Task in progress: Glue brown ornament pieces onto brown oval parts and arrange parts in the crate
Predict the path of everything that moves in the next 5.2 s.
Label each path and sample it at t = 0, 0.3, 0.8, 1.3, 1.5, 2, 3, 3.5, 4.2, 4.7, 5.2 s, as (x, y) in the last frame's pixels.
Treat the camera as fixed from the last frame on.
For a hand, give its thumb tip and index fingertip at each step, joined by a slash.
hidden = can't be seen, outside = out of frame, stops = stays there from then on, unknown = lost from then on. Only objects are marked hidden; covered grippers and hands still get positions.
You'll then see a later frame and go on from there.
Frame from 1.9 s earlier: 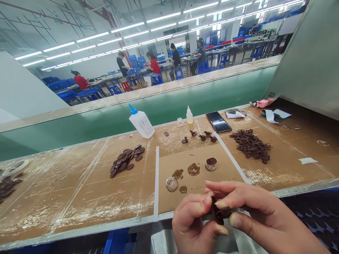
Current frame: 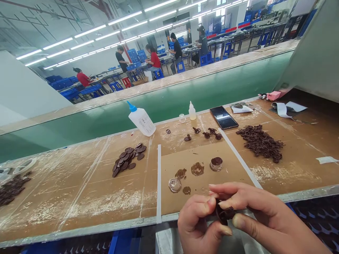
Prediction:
brown horse ornament on oval base: (224, 212) (222, 214) (223, 215) (224, 213) (223, 211) (224, 206) (225, 218) (225, 217) (223, 217) (224, 216) (219, 203)
left hand: (235, 241)/(217, 208) (233, 246)/(215, 211) (233, 243)/(216, 212) (232, 235)/(216, 209) (229, 232)/(216, 208) (225, 223)/(213, 202) (234, 243)/(219, 216) (234, 241)/(219, 215) (232, 241)/(217, 215) (232, 240)/(217, 215) (219, 214)/(213, 196)
right hand: (230, 214)/(226, 216) (229, 217)/(225, 217) (228, 217)/(225, 220) (229, 214)/(226, 217) (228, 214)/(225, 214) (231, 212)/(227, 207) (232, 221)/(228, 219) (233, 221)/(228, 219) (231, 222)/(228, 219) (231, 219)/(227, 216) (230, 209)/(216, 190)

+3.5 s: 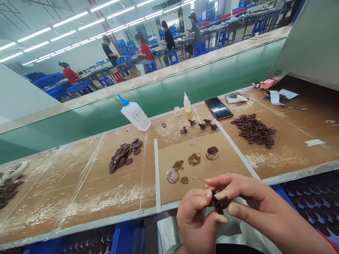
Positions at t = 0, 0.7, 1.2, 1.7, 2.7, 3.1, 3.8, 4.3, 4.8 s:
brown horse ornament on oval base: (220, 202) (218, 202) (218, 201) (214, 189) (222, 185) (222, 182) (224, 178) (222, 177) (219, 178)
left hand: (228, 223)/(214, 200) (226, 222)/(212, 200) (226, 222)/(213, 200) (214, 199)/(208, 184) (211, 190)/(214, 183) (210, 187)/(214, 177) (214, 183)/(214, 174) (212, 182)/(212, 175) (210, 184)/(211, 175)
right hand: (227, 204)/(223, 203) (226, 205)/(222, 203) (225, 203)/(222, 200) (225, 194)/(211, 177) (233, 185)/(218, 176) (232, 181)/(218, 172) (235, 179)/(221, 170) (232, 179)/(220, 170) (231, 179)/(216, 170)

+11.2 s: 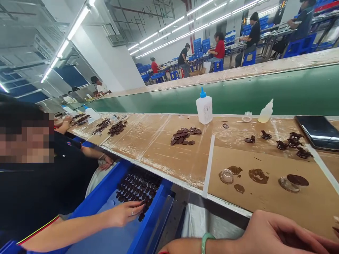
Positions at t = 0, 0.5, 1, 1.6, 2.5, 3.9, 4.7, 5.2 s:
flat brown oval base: hidden hidden (287, 208) (272, 194) (264, 184) (258, 182) stops
small brown horse ornament: hidden (308, 197) (328, 205) outside (315, 172) (298, 168) (298, 167) (294, 167)
left hand: outside outside/(324, 232) (292, 219)/(285, 198) (273, 200)/(269, 188) (266, 194)/(266, 178) (263, 196)/(262, 176) (262, 194)/(260, 174) (263, 196)/(260, 174)

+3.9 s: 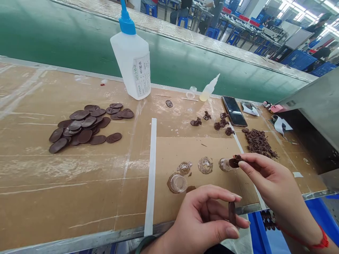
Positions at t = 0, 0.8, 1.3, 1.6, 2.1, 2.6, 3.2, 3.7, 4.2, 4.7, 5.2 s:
small brown horse ornament: (238, 159) (239, 158) (236, 159) (236, 159) (236, 159) (242, 156) (241, 164) stops
left hand: (247, 242)/(236, 201) (245, 239)/(234, 198) (245, 241)/(233, 200) (246, 240)/(233, 200) (244, 239)/(233, 199) (241, 232)/(232, 197) stops
right hand: (239, 162)/(237, 159) (241, 161)/(240, 157) (239, 161)/(237, 157) (239, 161)/(236, 158) (240, 162)/(238, 159) (244, 159)/(239, 154) (244, 170)/(243, 168) (242, 169)/(240, 166) stops

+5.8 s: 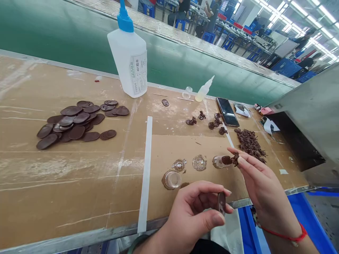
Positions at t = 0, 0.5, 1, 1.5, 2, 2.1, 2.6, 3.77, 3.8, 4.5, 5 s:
flat brown oval base: (221, 203) (222, 203) (222, 203) (221, 204) (221, 203) (221, 203) (255, 230) outside outside outside outside
small brown horse ornament: (235, 159) (241, 158) (232, 157) (230, 158) (233, 158) (238, 159) (267, 205) outside outside outside outside
left hand: (230, 222)/(224, 192) (229, 217)/(223, 188) (232, 222)/(227, 192) (233, 226)/(228, 193) (232, 224)/(225, 192) (232, 221)/(225, 192) outside/(254, 215) outside/(301, 252) outside/(301, 253) outside/(294, 248) outside/(284, 244)
right hand: (238, 157)/(231, 151) (244, 155)/(230, 154) (234, 160)/(232, 159) (232, 162)/(231, 159) (238, 162)/(237, 160) (241, 162)/(239, 160) (270, 203)/(251, 196) outside outside outside outside

